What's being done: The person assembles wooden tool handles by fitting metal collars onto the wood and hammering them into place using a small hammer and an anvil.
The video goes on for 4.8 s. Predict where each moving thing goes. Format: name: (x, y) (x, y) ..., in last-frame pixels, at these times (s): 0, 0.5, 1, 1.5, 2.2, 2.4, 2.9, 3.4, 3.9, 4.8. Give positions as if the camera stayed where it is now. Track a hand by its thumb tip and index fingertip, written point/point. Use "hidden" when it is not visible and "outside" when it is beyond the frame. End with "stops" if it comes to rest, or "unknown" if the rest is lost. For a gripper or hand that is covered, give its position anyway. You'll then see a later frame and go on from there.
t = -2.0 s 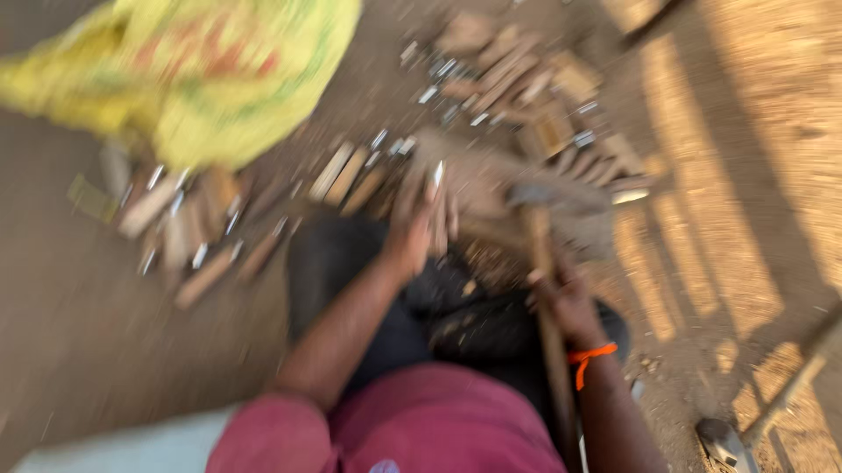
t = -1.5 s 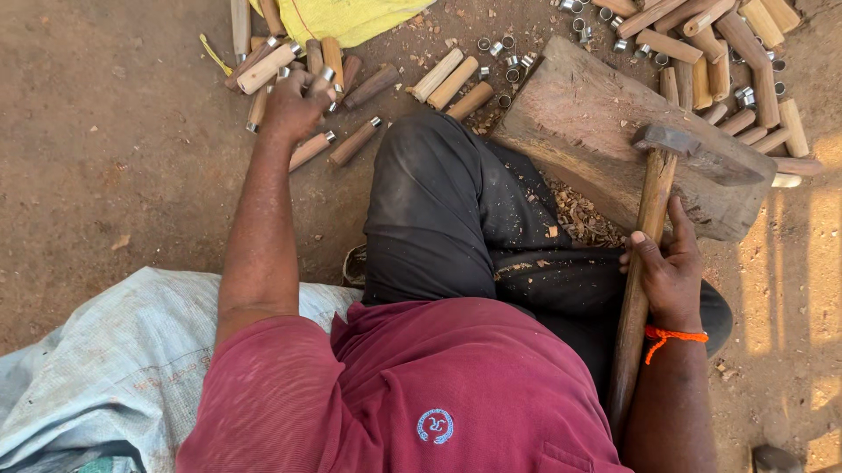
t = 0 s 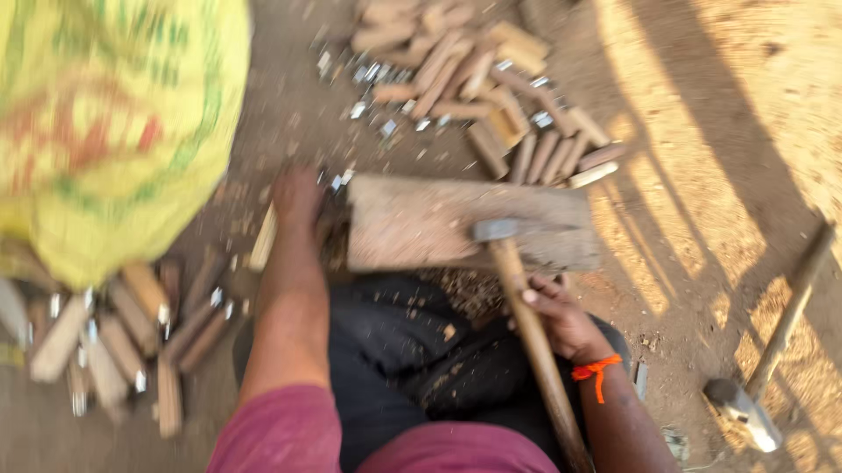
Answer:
small adze-shaped hammer: (524, 309) (523, 319) (516, 331) (524, 308) (527, 306) (532, 312) (527, 318) (475, 306) (497, 307) (497, 307)
bare wooden handle: (314, 250) (314, 250) (314, 250) (314, 250) (263, 205) (245, 198) (359, 188) (345, 224) (354, 283) (351, 260)
metal collar ring: hidden (362, 187) (379, 201) (395, 214) (395, 214) (395, 214) (395, 214) (408, 272) (421, 332) (448, 318)
left hand: (320, 181)/(315, 168) (367, 198)/(359, 179) (357, 206)/(324, 184) (305, 268)/(261, 219) (256, 204)/(282, 189) (216, 192)/(269, 175) (377, 202)/(355, 174) (417, 277)/(413, 258) (369, 301)/(368, 290) (335, 231)/(352, 227)
right hand: (526, 295)/(512, 278) (522, 293)/(505, 276) (510, 305)/(500, 281) (520, 300)/(509, 282) (521, 290)/(508, 280) (525, 292)/(512, 278) (519, 292)/(507, 275) (472, 295)/(455, 269) (438, 374)/(456, 339) (471, 352)/(466, 321)

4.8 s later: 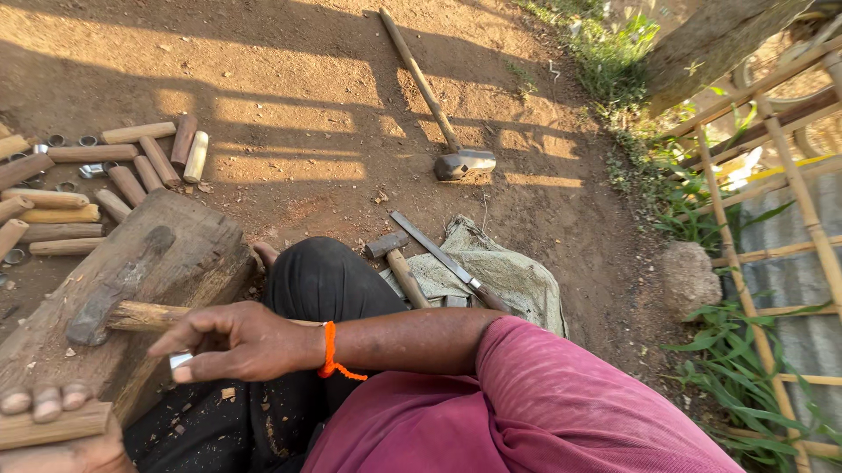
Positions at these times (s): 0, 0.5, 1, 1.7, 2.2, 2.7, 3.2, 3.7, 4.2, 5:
bare wooden handle: (50, 426) (58, 398) (70, 420) (79, 421) (88, 412) (120, 360) (120, 376) (120, 370) stops
metal collar ring: (180, 360) (124, 380) (138, 389) (139, 388) (152, 381) (174, 370) (199, 359) (192, 358) (197, 355) (176, 350)
left hand: outside/(15, 404) (2, 431)/(19, 415) (6, 433)/(26, 424) (18, 442)/(48, 442) (18, 433)/(50, 419) (72, 367)/(95, 326) (53, 368)/(78, 343) (52, 362)/(79, 335) (60, 359)/(84, 337) (75, 355)/(83, 352)
right hand: (183, 375)/(162, 357) (127, 393)/(106, 373) (139, 400)/(124, 384) (143, 394)/(133, 389) (156, 387)/(143, 379) (206, 328)/(194, 312) (200, 346)/(188, 339) (192, 348)/(181, 340) (193, 350)/(186, 339) (185, 354)/(172, 336)

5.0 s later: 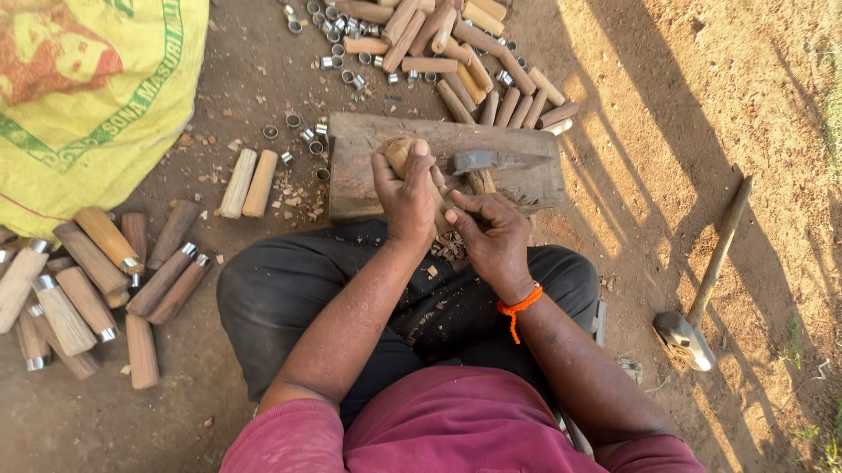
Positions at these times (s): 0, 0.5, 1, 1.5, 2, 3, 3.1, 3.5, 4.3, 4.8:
small adze-shaped hammer: (482, 183) (482, 183) (482, 183) (482, 183) (482, 183) (493, 231) (469, 228) (416, 219) stops
bare wooden handle: (424, 181) (421, 179) (417, 178) (406, 165) (408, 171) (343, 156) (345, 157) (345, 156) (338, 144) (344, 145)
metal collar ring: (447, 206) (450, 206) (447, 204) (508, 192) (557, 182) (535, 189) stops
left hand: (422, 147)/(410, 147) (414, 139)/(407, 138) (409, 137)/(404, 141) (409, 136)/(399, 138) (385, 130)/(398, 119) (332, 108)/(319, 117) (337, 112)/(323, 118) (328, 120)/(320, 118) (319, 78)/(312, 91) (325, 86)/(315, 91)
right hand: (450, 215)/(456, 197) (457, 210)/(456, 200) (455, 207)/(454, 198) (434, 223)/(436, 211) (550, 182)/(562, 178) (487, 262)/(490, 190) (469, 265)/(464, 192) (432, 259)/(415, 183) (417, 255)/(397, 183) (421, 253)/(405, 182)

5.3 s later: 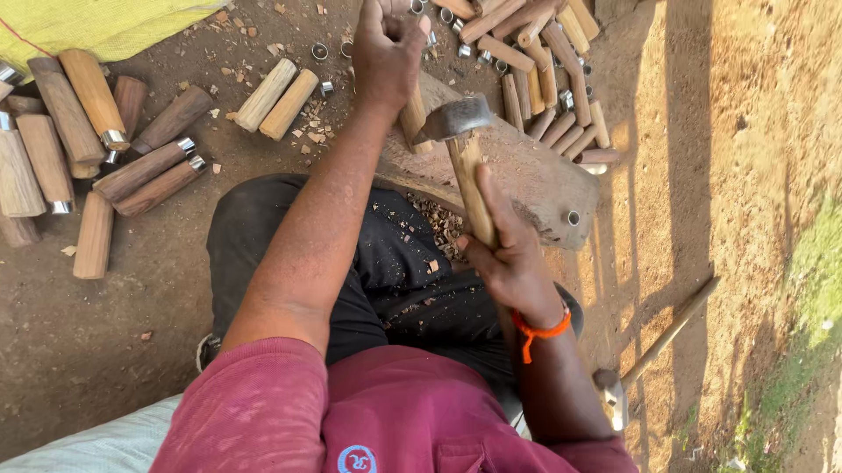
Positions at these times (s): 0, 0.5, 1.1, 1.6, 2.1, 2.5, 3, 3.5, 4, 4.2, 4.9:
small adze-shaped hammer: (478, 208) (558, 230) (495, 199) (486, 205) (531, 209) (571, 222) (572, 219) (576, 216) (501, 197) (609, 227) (480, 205)
right hand: (463, 240)/(486, 160) (517, 264)/(578, 188) (485, 240)/(514, 163) (469, 235)/(492, 157) (514, 257)/(574, 181) (516, 258)/(577, 180) (530, 262)/(598, 194) (531, 255)/(605, 179) (476, 239)/(509, 160) (534, 270)/(629, 204) (464, 234)/(484, 155)

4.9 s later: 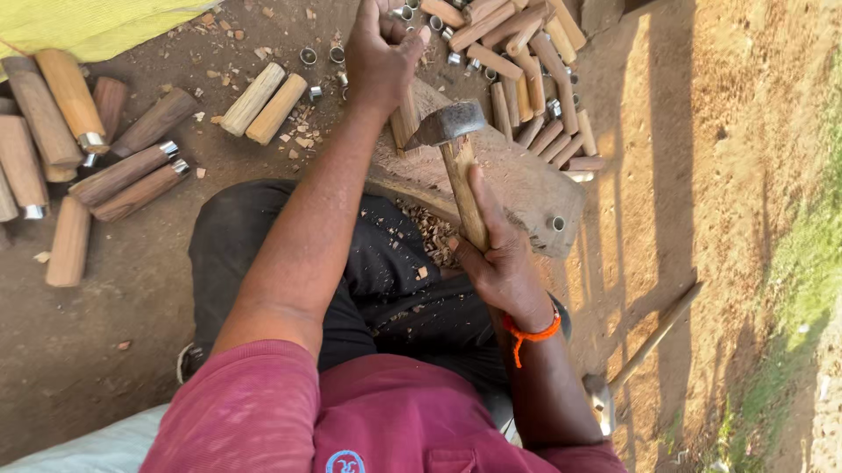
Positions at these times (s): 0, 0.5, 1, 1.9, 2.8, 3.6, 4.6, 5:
small adze-shaped hammer: (470, 210) (578, 240) (543, 230) (555, 258) (571, 246) (684, 254) (591, 227) (579, 215)
bare wooden handle: (401, 95) (404, 102) (401, 104) (410, 137) (517, 131) (511, 134) stops
left hand: (430, 24)/(405, 17) (426, 28)/(401, 28) (428, 35)/(404, 22) (410, 76)/(402, 76) (542, 107)/(538, 92) (530, 117)/(532, 100) (539, 96)/(527, 92) (528, 104)/(524, 97)
right hand: (455, 238)/(473, 161) (526, 266)/(574, 198) (503, 264)/(551, 187) (527, 279)/(574, 222) (545, 277)/(593, 229) (623, 274)/(708, 241) (566, 254)/(617, 203) (570, 248)/(626, 207)

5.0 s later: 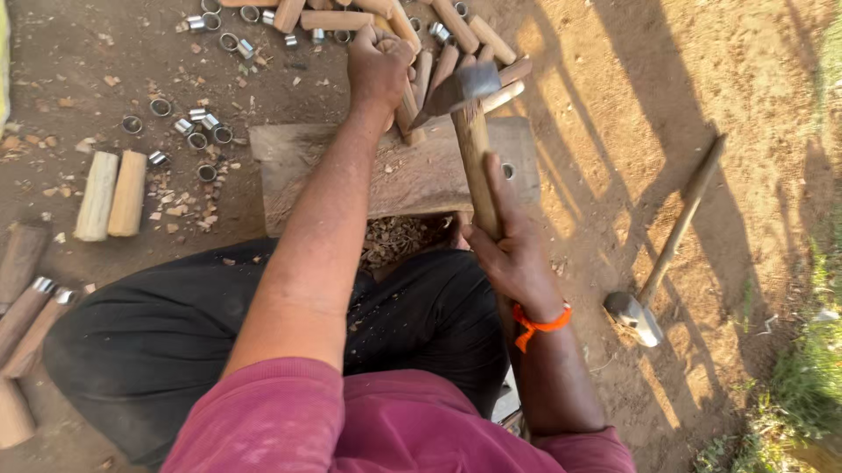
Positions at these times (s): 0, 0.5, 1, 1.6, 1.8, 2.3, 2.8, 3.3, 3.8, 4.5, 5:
small adze-shaped hammer: (482, 191) (464, 193) (567, 214) (473, 185) (485, 182) (490, 185) (460, 231) (483, 250) (472, 266) (440, 242) (472, 253)
bare wooden handle: (403, 95) (400, 94) (400, 96) (395, 87) (399, 87) (389, 92) (309, 145) (285, 139) (301, 159) (296, 165) (284, 97)
left hand: (407, 51)/(400, 46) (403, 52)/(398, 45) (407, 51)/(398, 45) (409, 38)/(399, 32) (397, 27)/(396, 24) (404, 27)/(387, 38) (289, 105)/(320, 99) (251, 84)/(287, 81) (310, 116)/(310, 124) (307, 116)/(301, 125) (328, 107)/(301, 88)
right hand: (488, 233)/(534, 160) (458, 237)/(472, 169) (515, 256)/(579, 190) (460, 229)/(481, 153) (473, 240)/(504, 160) (476, 238)/(510, 161) (446, 295)/(465, 224) (440, 296)/(475, 217) (409, 320)/(427, 254) (402, 302)/(418, 213) (570, 166)/(563, 171)

